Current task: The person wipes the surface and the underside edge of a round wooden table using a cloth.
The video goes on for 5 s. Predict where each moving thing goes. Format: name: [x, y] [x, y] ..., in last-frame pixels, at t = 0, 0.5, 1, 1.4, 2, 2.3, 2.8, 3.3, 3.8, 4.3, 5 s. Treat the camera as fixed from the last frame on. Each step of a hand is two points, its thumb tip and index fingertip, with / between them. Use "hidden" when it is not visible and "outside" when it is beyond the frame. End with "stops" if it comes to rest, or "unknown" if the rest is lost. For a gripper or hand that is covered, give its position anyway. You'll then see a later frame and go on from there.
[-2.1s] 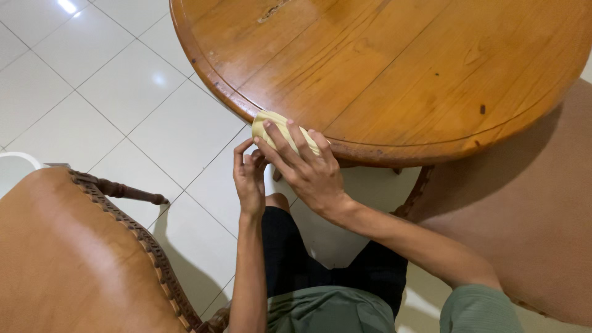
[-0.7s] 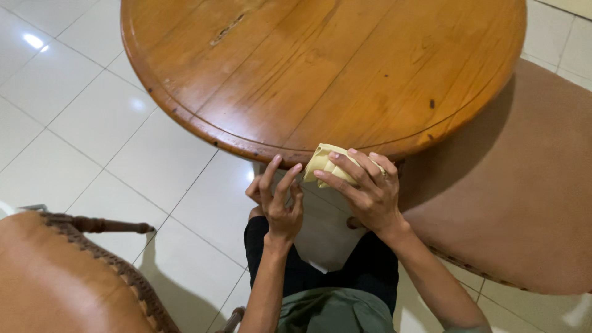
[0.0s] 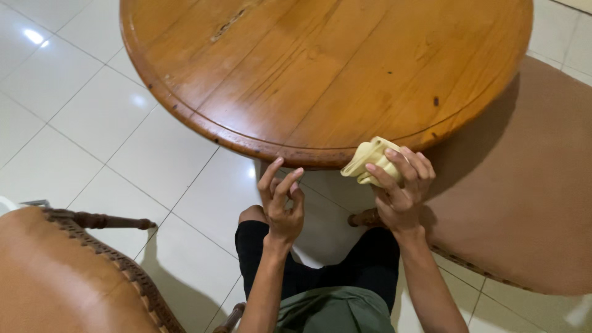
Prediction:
folded yellow cloth: [372, 161] [263, 159] [262, 154] [318, 159] [398, 154] [435, 145] [497, 166] [474, 187] [552, 103] [522, 110] [531, 101]
left hand: [293, 181]/[299, 169] [246, 183]/[237, 163] [251, 182]/[231, 163] [293, 184]/[284, 163] [365, 182]/[374, 163] [386, 184]/[403, 165] [413, 202]/[440, 198] [453, 203]/[482, 173] [423, 178]/[448, 160] [411, 173]/[432, 152] [410, 172]/[432, 154]
right hand: [373, 174]/[369, 165] [260, 182]/[243, 169] [265, 176]/[240, 163] [312, 178]/[300, 162] [384, 169]/[390, 154] [432, 154]/[435, 144] [537, 174]/[500, 145] [467, 194]/[473, 172] [541, 111]/[573, 85] [511, 118]/[522, 93] [520, 112]/[540, 82]

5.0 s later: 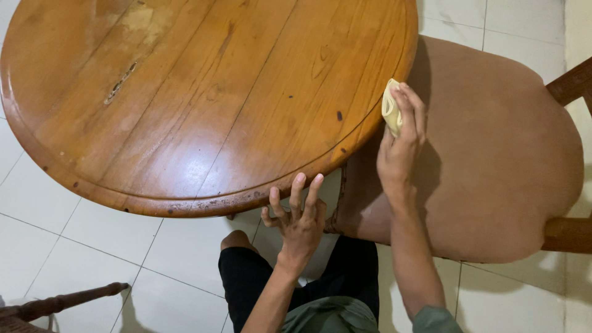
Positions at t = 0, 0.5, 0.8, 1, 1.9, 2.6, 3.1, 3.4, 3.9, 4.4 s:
folded yellow cloth: [393, 107] [374, 125] [351, 154] [380, 146] [344, 157] [341, 171] [306, 195] [267, 216] [318, 187] [277, 206]
left hand: [310, 194]/[319, 176] [312, 196]/[320, 176] [313, 196]/[318, 175] [309, 195]/[316, 175] [287, 214]/[291, 200] [235, 210]/[229, 198] [241, 217]/[233, 205] [239, 219]/[232, 207] [236, 219]/[228, 208] [233, 218]/[226, 211]
right hand: [390, 117]/[393, 90] [373, 140]/[373, 109] [356, 164]/[349, 140] [376, 153]/[382, 128] [349, 168]/[342, 140] [350, 170]/[346, 148] [322, 192]/[315, 170] [292, 208]/[274, 190] [340, 186]/[324, 162] [285, 202]/[276, 190]

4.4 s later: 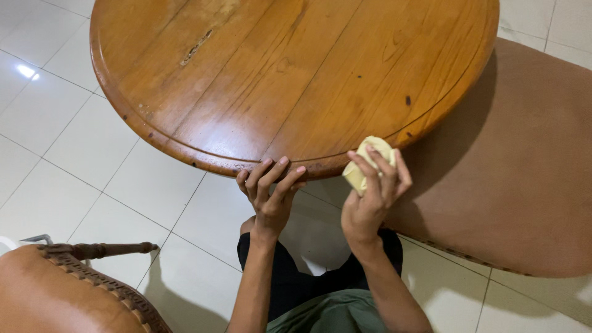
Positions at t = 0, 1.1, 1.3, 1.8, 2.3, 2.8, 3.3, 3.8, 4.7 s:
folded yellow cloth: [367, 163] [367, 167] [352, 166] [295, 191] [316, 226] [305, 180] [334, 81] [361, 18] [361, 18]
left hand: [305, 179]/[302, 170] [284, 196]/[293, 187] [290, 216]/[293, 204] [283, 220]/[271, 192] [295, 230]/[297, 213] [303, 206]/[266, 181] [332, 131]/[314, 90] unknown
right hand: [356, 171]/[353, 156] [356, 173]/[367, 150] [345, 177]/[353, 154] [303, 202]/[283, 181] [334, 222]/[333, 203] [320, 189]/[361, 155] [348, 109]/[357, 99] unknown

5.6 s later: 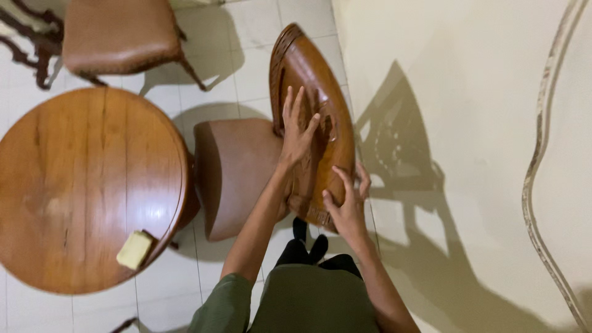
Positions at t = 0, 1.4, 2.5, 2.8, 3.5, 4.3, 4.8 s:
wooden chair with brown leather seat: [268, 166] [284, 159] [313, 155] [311, 161] [318, 160] [343, 151] [343, 151]
left hand: [321, 115]/[302, 88] [370, 93]/[343, 61] [422, 80]/[404, 51] [415, 82]/[397, 53] [419, 99]/[405, 72] [247, 248]/[242, 232] [178, 282]/[168, 272]
right hand: [324, 190]/[335, 168] [353, 171]/[365, 143] [412, 157]/[427, 133] [411, 160]/[424, 139] [415, 165]/[427, 146] [267, 254]/[263, 245] [200, 288]/[198, 282]

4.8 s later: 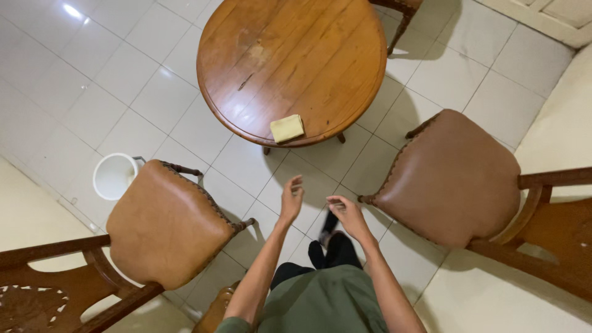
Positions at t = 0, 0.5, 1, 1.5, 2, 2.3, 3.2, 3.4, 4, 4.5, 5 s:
folded yellow cloth: [287, 129] [287, 129] [289, 132] [308, 151] [307, 187] [292, 209] [287, 207] [302, 199] [313, 178] [321, 170] [323, 155]
left hand: [301, 189]/[299, 176] [288, 145]/[272, 133] [285, 136]/[276, 133] [302, 157]/[299, 147] [307, 187]/[312, 189] [293, 206]/[300, 207] [284, 195]/[291, 198] [299, 188]/[303, 194] [305, 171]/[303, 165] [299, 161]/[296, 153] [302, 157]/[298, 152]
right hand: [331, 207]/[329, 201] [302, 162]/[300, 158] [303, 154]/[301, 152] [316, 158]/[315, 158] [312, 192]/[313, 187] [301, 211]/[302, 208] [288, 211]/[295, 201] [300, 204]/[304, 196] [311, 183]/[311, 175] [321, 169]/[328, 160] [324, 154]/[325, 147]

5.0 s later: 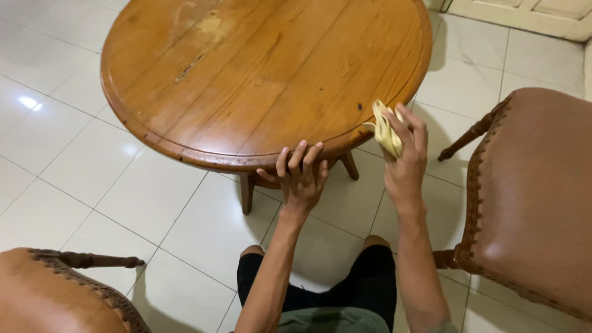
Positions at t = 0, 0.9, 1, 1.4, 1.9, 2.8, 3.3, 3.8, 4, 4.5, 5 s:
folded yellow cloth: [388, 130] [377, 146] [389, 134] [350, 160] [367, 141] [379, 132] [382, 137] [348, 157] [361, 163] [374, 135] [387, 159]
left hand: [326, 159]/[319, 145] [319, 161]/[324, 149] [318, 163]/[325, 149] [318, 166]/[324, 150] [324, 165]/[330, 149] [332, 163]/[340, 148] [325, 164]/[338, 152] [337, 164]/[329, 147] [329, 165]/[332, 148] [322, 164]/[332, 148] [321, 165]/[332, 150]
right hand: [379, 137]/[388, 112] [363, 162]/[361, 141] [378, 142]/[383, 122] [348, 171]/[344, 150] [357, 147]/[361, 128] [376, 143]/[370, 123] [378, 148]/[385, 123] [351, 166]/[352, 141] [351, 167]/[353, 148] [370, 146]/[371, 121] [384, 148]/[393, 137]

